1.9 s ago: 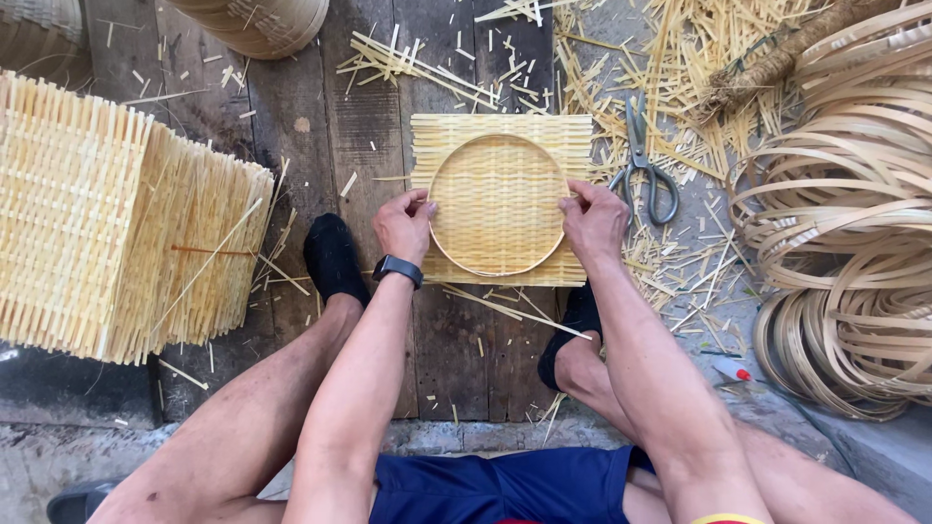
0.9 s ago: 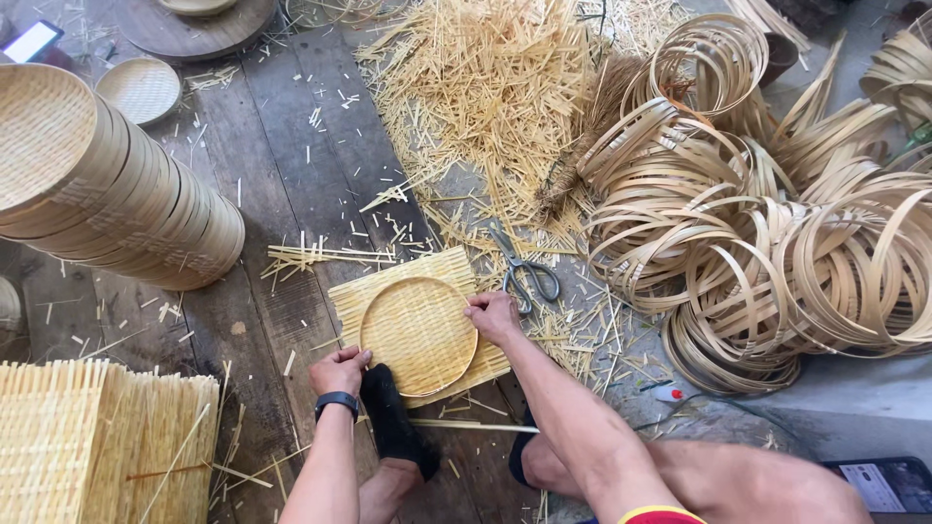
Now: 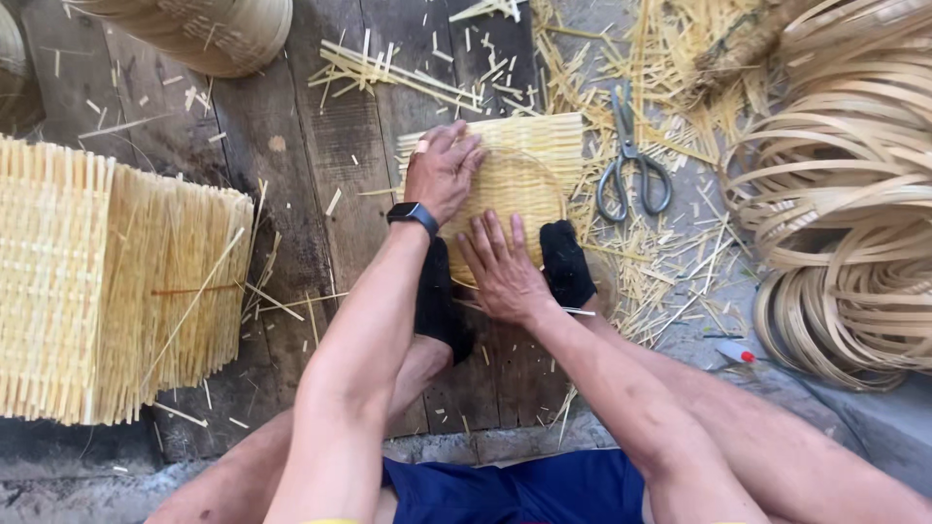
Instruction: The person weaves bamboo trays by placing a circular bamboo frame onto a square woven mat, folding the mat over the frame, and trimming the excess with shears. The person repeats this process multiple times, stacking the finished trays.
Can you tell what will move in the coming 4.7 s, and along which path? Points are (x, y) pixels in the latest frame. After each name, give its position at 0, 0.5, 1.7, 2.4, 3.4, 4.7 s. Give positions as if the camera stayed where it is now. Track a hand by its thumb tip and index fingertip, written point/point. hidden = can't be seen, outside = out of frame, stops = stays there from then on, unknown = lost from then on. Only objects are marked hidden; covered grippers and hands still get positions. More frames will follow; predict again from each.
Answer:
round bamboo hoop: (502, 218) (492, 195) (501, 205) (503, 225) (501, 195) (488, 215)
woven bamboo mat: (499, 204) (495, 190) (501, 213) (501, 228) (498, 192) (487, 210)
metal shears: (629, 156) (629, 156) (629, 156) (629, 156) (629, 156) (600, 211)
left hand: (481, 148)/(477, 131) (484, 123)/(484, 121) (472, 129)/(446, 115) (435, 195)/(438, 201) (482, 191)/(468, 166) (509, 245)/(461, 167)
right hand: (470, 279)/(459, 227) (489, 192)/(480, 160) (478, 118)/(487, 126) (443, 156)/(476, 162) (556, 239)/(562, 215) (592, 233)/(616, 215)

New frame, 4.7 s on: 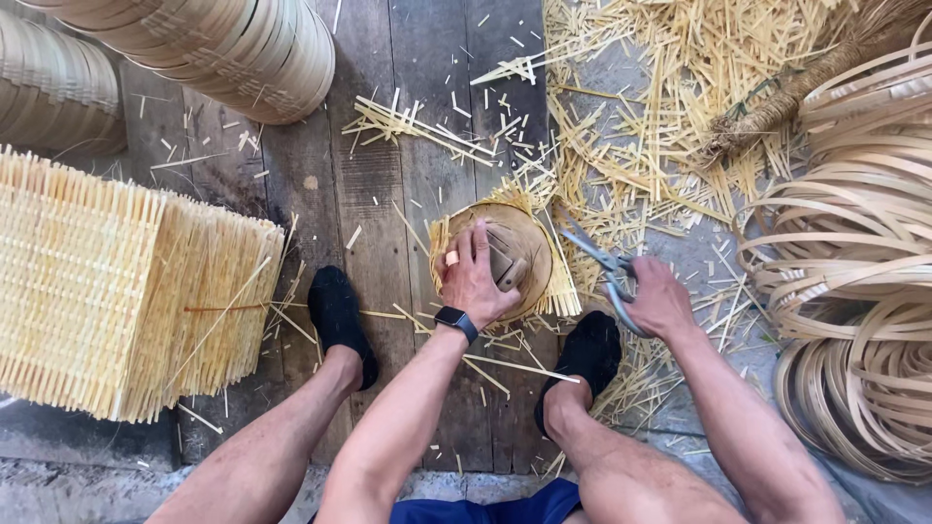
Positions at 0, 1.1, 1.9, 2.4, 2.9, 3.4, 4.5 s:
round bamboo hoop: (498, 262) (505, 274) (502, 273) (500, 279) stops
woven bamboo mat: (501, 256) (503, 276) (498, 268) (497, 277) stops
round wooden mold with handle: (501, 261) (507, 276) (504, 273) (502, 279) (498, 280) stops
metal shears: (609, 266) (587, 250) (572, 240) (581, 250) (590, 245) (592, 260) (567, 249)
left hand: (517, 291)/(476, 217) (504, 315)/(522, 237) (500, 289)/(482, 225) (493, 300)/(508, 238) (519, 301)/(479, 236) (525, 293)/(463, 239) (504, 326)/(521, 245)
right hand: (599, 287)/(626, 272) (615, 253)/(625, 252) (603, 259)/(620, 246) (601, 258)/(613, 253) (599, 266)/(623, 256) (589, 285)/(626, 259) (598, 265)/(608, 262)

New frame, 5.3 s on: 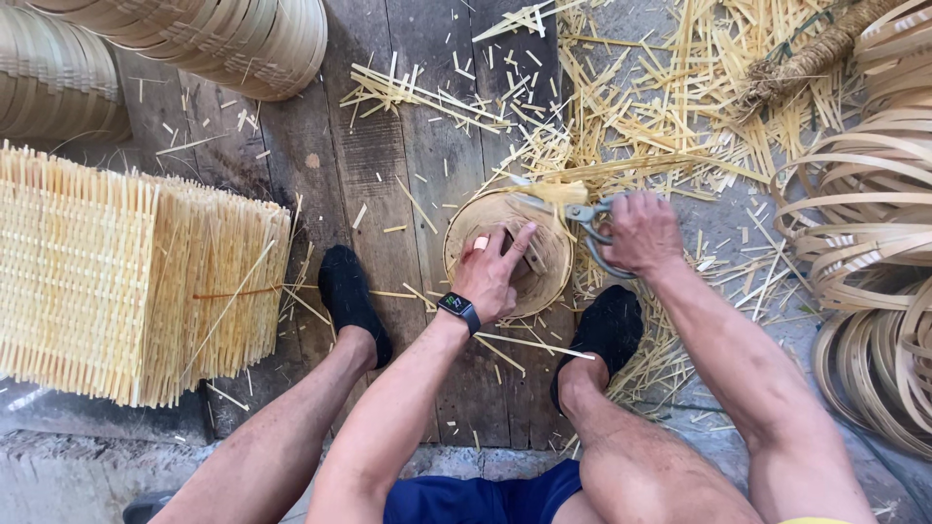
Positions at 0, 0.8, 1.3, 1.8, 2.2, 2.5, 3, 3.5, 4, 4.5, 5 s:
round bamboo hoop: (508, 253) (507, 259) (507, 258) (527, 266) (519, 262) (520, 266) (518, 240) (519, 230) (527, 221) (517, 217) (482, 224)
woven bamboo mat: (508, 253) (507, 259) (507, 258) (527, 266) (519, 262) (520, 266) (518, 240) (519, 230) (524, 220) (514, 217) (482, 224)
round wooden mold with handle: (510, 253) (509, 261) (517, 267) (517, 267) (517, 267) (519, 270) (516, 241) (525, 233) (544, 226) (575, 231) (689, 226)
metal shears: (585, 214) (586, 215) (682, 163) (694, 165) stops
left hand: (501, 288)/(535, 223) (490, 286)/(545, 259) (509, 239)/(511, 189) (540, 218)/(526, 204) (465, 223)/(461, 227) (470, 247)/(461, 243) (481, 276)/(488, 278) (477, 259)/(473, 248) (492, 220)/(493, 199) (460, 189)/(476, 198) (524, 242)/(511, 219)
right hand: (615, 227)/(636, 214) (612, 232)/(642, 208) (664, 217)/(709, 196) (570, 246)/(579, 249) (574, 272)/(580, 266) (580, 270)/(583, 266) (564, 270)/(562, 273) (556, 260)/(593, 221) (523, 259)/(567, 221) (573, 257)/(596, 221) (664, 238)/(730, 224)

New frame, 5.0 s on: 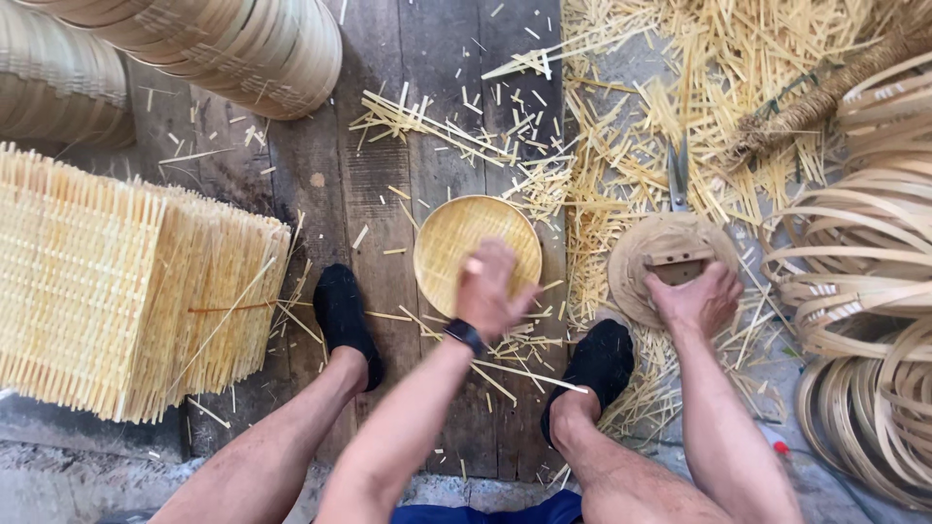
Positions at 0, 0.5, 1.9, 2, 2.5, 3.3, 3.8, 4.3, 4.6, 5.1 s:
round bamboo hoop: (478, 258) (413, 67) outside outside hidden hidden hidden hidden hidden hidden
woven bamboo mat: (478, 258) (413, 67) outside outside hidden hidden hidden hidden hidden hidden
round wooden mold with handle: (673, 269) (675, 264) (670, 256) (628, 260) (534, 264) (538, 257) hidden hidden hidden hidden
woven bamboo mat: (68, 279) (68, 279) (68, 279) (68, 279) (68, 279) outside (515, 269) (512, 259) (514, 257) (510, 275)
left hand: (517, 278)/(505, 255) (372, 181)/(393, 161) (348, 114)/(335, 91) (485, 213)/(466, 190) (338, 253)/(289, 219) outside (516, 360)/(527, 329) (444, 269)/(434, 263) (442, 260)/(425, 238) (405, 233)/(375, 208)
right hand: (649, 279)/(711, 269) (653, 272)/(715, 266) (682, 262)/(696, 254) (690, 256)/(653, 245) (580, 286)/(574, 289) (621, 280)/(604, 284) (573, 282)/(577, 261) (571, 281)/(586, 269) (813, 349)/(867, 352) outside

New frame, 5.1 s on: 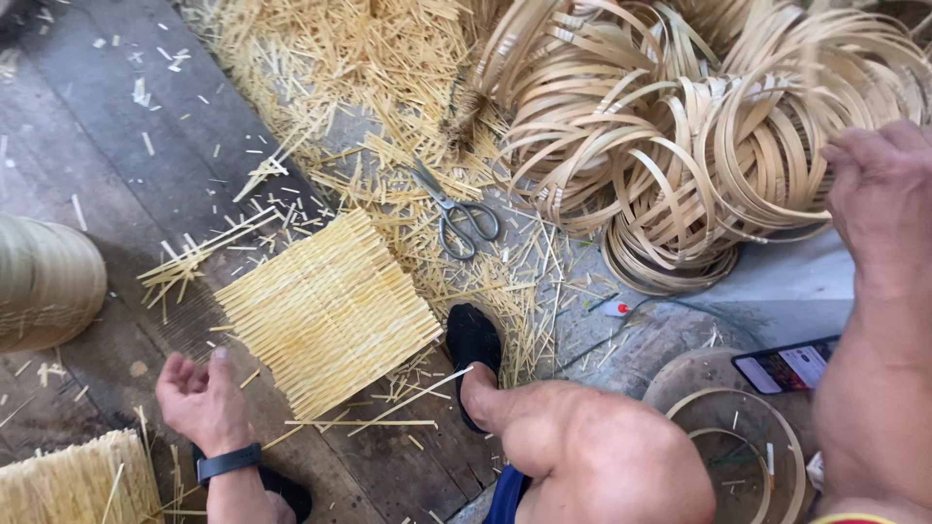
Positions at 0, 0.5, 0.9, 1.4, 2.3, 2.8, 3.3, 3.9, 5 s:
round bamboo hoop: hidden (342, 287) (304, 309) (310, 319) (353, 341) (323, 296) (376, 395) (388, 371) (309, 338)
left hand: (220, 348)/(183, 349) (271, 329)/(272, 297) (184, 332)/(224, 353) (211, 339)/(241, 358) (265, 339)/(281, 355) (261, 361)/(289, 338) (247, 343)/(325, 353) (252, 328)/(314, 361) (206, 346)/(229, 363)
right hand: (826, 164)/(824, 166) (425, 278)/(397, 275) (328, 217)/(348, 249) (333, 241)/(354, 252) (353, 252)/(386, 274) (358, 231)/(369, 243) (306, 381)/(298, 366) (304, 354)/(299, 340) (348, 250)/(362, 285)

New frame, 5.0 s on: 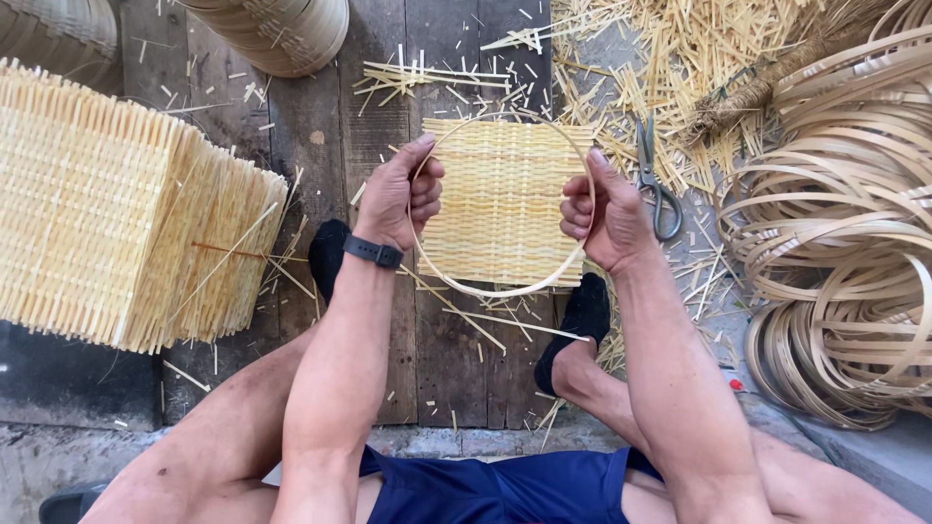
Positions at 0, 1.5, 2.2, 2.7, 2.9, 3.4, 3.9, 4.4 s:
woven bamboo mat: (504, 202) (504, 202) (504, 202) (504, 202) (504, 202) (504, 202) (501, 188) (501, 183)
left hand: (421, 143)/(428, 172) (427, 173)/(434, 195) (429, 198)/(421, 193) (432, 200)/(423, 197) (432, 201)/(424, 200) (431, 203)/(423, 201) (496, 149)/(497, 142) (497, 144)/(492, 142)
right hand: (599, 155)/(579, 196) (592, 163)/(589, 188) (558, 203)/(566, 188) (557, 207)/(568, 196) (556, 205)/(565, 195) (558, 214)/(567, 204) (474, 271)/(470, 207) (477, 262)/(472, 209)

